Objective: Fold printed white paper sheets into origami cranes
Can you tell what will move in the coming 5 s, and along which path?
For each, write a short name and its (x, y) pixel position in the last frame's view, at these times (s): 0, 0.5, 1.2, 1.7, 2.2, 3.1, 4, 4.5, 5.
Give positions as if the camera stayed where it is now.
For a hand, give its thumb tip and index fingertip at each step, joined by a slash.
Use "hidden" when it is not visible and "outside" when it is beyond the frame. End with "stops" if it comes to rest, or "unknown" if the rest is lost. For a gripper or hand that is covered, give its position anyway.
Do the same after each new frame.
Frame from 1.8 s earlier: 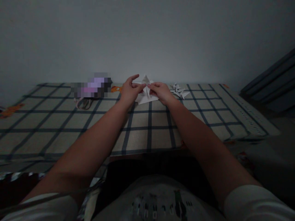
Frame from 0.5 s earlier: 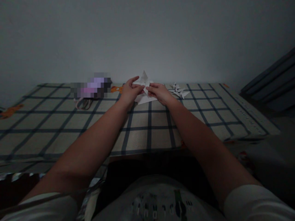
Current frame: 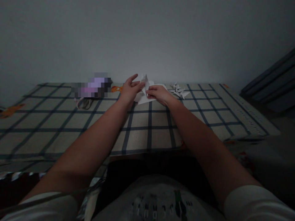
left hand: (144, 84)/(138, 75) (143, 80)/(136, 72) (144, 83)/(140, 79) (145, 85)/(141, 78) (148, 92)/(145, 80) (148, 92)/(145, 78) (148, 93)/(148, 83) (150, 97)/(153, 85) (149, 93)/(151, 84)
right hand: (145, 92)/(146, 92) (144, 93)/(145, 92) (146, 81)/(148, 86) (147, 83)/(149, 86) (146, 84)/(148, 88) (144, 88)/(147, 90) (151, 77)/(150, 81) stops

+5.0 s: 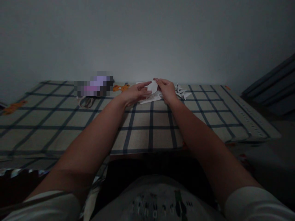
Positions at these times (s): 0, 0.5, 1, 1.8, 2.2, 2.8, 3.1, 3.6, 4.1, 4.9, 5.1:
partly folded white paper crane: (152, 87) (144, 83) (144, 90) (144, 93) (145, 91) (146, 92) (148, 89) (148, 91) (148, 95) (146, 88) (146, 88)
left hand: (151, 93)/(153, 84) (143, 84)/(142, 85) (145, 88)/(144, 89) (146, 91)/(147, 91) (145, 91)/(147, 88) (147, 92)/(147, 92) (146, 89)/(148, 90) (148, 91)/(146, 93) (148, 93)/(145, 94) (149, 88)/(144, 91) (148, 86)/(144, 89)
right hand: (154, 78)/(153, 80) (147, 84)/(149, 75) (148, 91)/(146, 88) (147, 89)/(146, 91) (148, 88)/(148, 90) (148, 88)/(149, 89) (150, 82)/(153, 80) (149, 86)/(150, 90) (149, 87)/(151, 93) (147, 89)/(150, 94) (147, 88)/(147, 93)

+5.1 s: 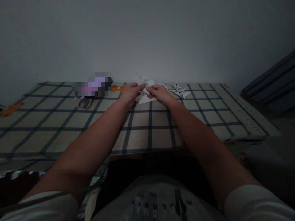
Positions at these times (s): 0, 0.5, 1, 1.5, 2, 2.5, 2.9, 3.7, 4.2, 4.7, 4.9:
left hand: (147, 85)/(143, 89) (146, 84)/(142, 89) (146, 85)/(142, 88) (144, 82)/(141, 84) (141, 78)/(136, 85) (142, 82)/(139, 83) (144, 84)/(140, 85) (145, 86)/(142, 85) (147, 87)/(145, 85) (145, 86)/(142, 79) (145, 86)/(142, 79)
right hand: (145, 88)/(146, 93) (145, 90)/(147, 95) (145, 89)/(147, 93) (146, 91)/(148, 93) (146, 90)/(149, 94) (146, 88)/(146, 82) (145, 90)/(145, 90) (146, 87)/(146, 88) (147, 86)/(148, 88) (148, 87)/(148, 86) (148, 86)/(148, 86)

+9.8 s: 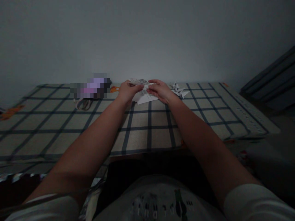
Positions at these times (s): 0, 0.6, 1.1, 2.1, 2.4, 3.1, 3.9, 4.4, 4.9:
partly folded white paper crane: (142, 84) (141, 83) (142, 86) (142, 87) (139, 91) (142, 90) (145, 89) (146, 86) (146, 86)
right hand: (149, 86)/(149, 82) (149, 86)/(149, 81) (145, 87)/(146, 88) (145, 89)/(144, 87) (144, 91)/(141, 87) (145, 92)/(144, 92) (147, 90)/(147, 91) (147, 88)/(150, 82) (147, 85)/(148, 79)

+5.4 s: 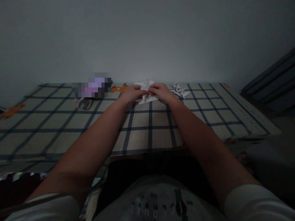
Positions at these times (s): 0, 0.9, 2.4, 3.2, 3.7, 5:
left hand: (149, 93)/(147, 92) (147, 88)/(143, 91) (142, 83)/(139, 85) (144, 86)/(141, 87) stops

